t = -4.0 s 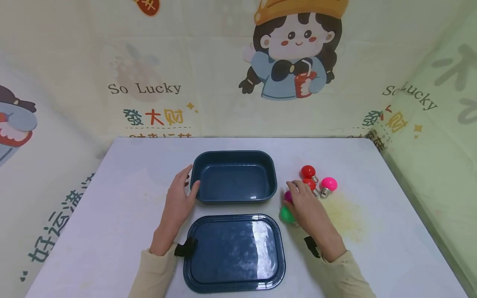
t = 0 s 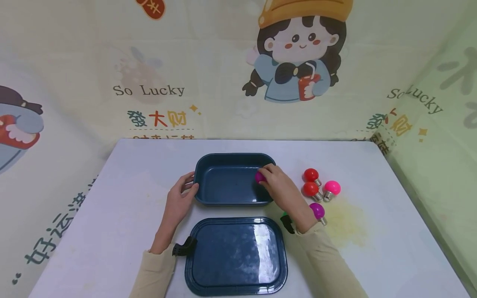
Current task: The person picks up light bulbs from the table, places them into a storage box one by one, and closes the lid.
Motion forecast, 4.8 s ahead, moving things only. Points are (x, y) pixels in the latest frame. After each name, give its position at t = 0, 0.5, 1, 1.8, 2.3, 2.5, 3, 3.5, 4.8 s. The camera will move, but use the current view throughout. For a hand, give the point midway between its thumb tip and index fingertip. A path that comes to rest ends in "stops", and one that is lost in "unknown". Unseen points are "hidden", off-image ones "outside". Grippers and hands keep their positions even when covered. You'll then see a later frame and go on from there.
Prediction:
right hand: (259, 181) (257, 182) (255, 182) (258, 182) (265, 188) (269, 191) (277, 198) (284, 207) (288, 215)

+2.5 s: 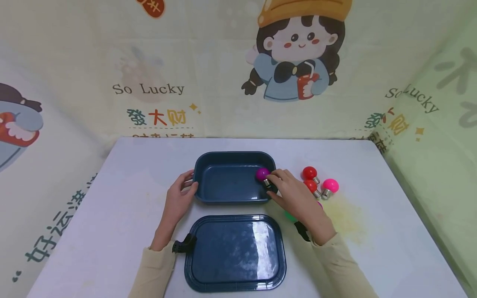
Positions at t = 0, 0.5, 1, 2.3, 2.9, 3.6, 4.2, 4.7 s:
green light bulb: (289, 216) (289, 216) (289, 216) (289, 207) (285, 198) (273, 189) (263, 184) (258, 183)
right hand: (268, 189) (276, 196) (283, 205) (287, 213) (282, 203) (271, 195) (260, 189) (255, 187)

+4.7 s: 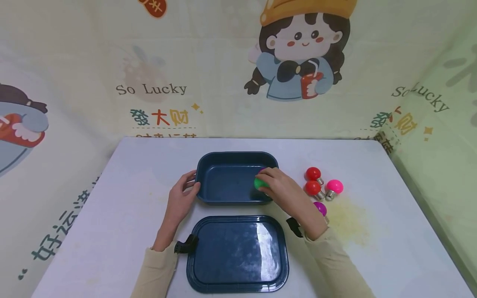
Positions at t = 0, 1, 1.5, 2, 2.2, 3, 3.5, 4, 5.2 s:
right hand: (258, 188) (254, 190) (253, 189) (257, 190) (261, 191) (284, 196) (296, 201) (307, 210) (311, 214)

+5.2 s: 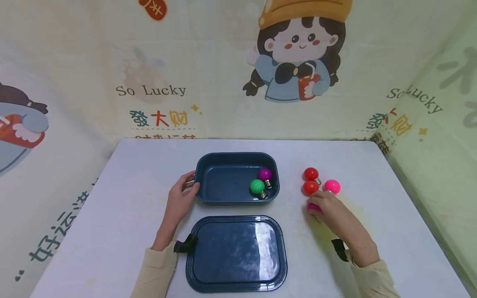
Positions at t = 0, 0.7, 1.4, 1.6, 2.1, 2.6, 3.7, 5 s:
purple light bulb: (313, 206) (300, 195) (279, 181) (271, 180) (257, 180) (247, 183) (238, 185) (234, 195)
right hand: (309, 213) (299, 203) (276, 188) (270, 188) (256, 188) (243, 189) (235, 188) (247, 188)

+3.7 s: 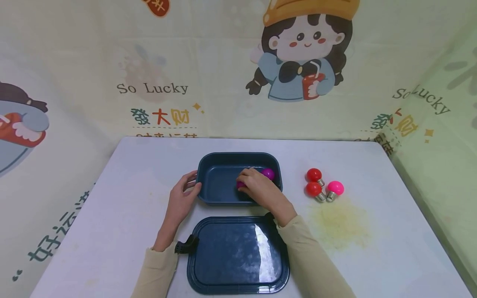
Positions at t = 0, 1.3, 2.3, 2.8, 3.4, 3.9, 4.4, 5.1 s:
purple light bulb: (241, 185) (236, 196) stops
red light bulb: (314, 190) (314, 190) (314, 190) (313, 188) (313, 187) (311, 188) (312, 188) (302, 178)
right hand: (237, 188) (249, 188) (275, 188) (291, 187) (309, 188) (310, 191) (311, 191) (301, 182)

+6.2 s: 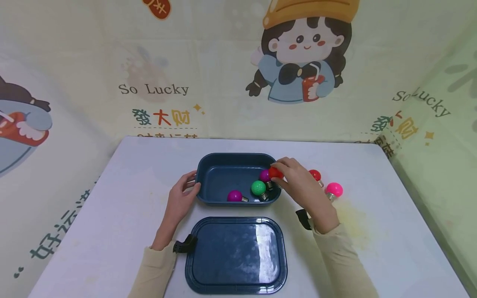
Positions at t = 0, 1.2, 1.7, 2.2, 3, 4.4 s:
red light bulb: (275, 173) (247, 177) (243, 178) (241, 180) (238, 184) (238, 184)
right hand: (273, 178) (243, 180) (240, 182) (238, 183) (244, 180) (284, 174)

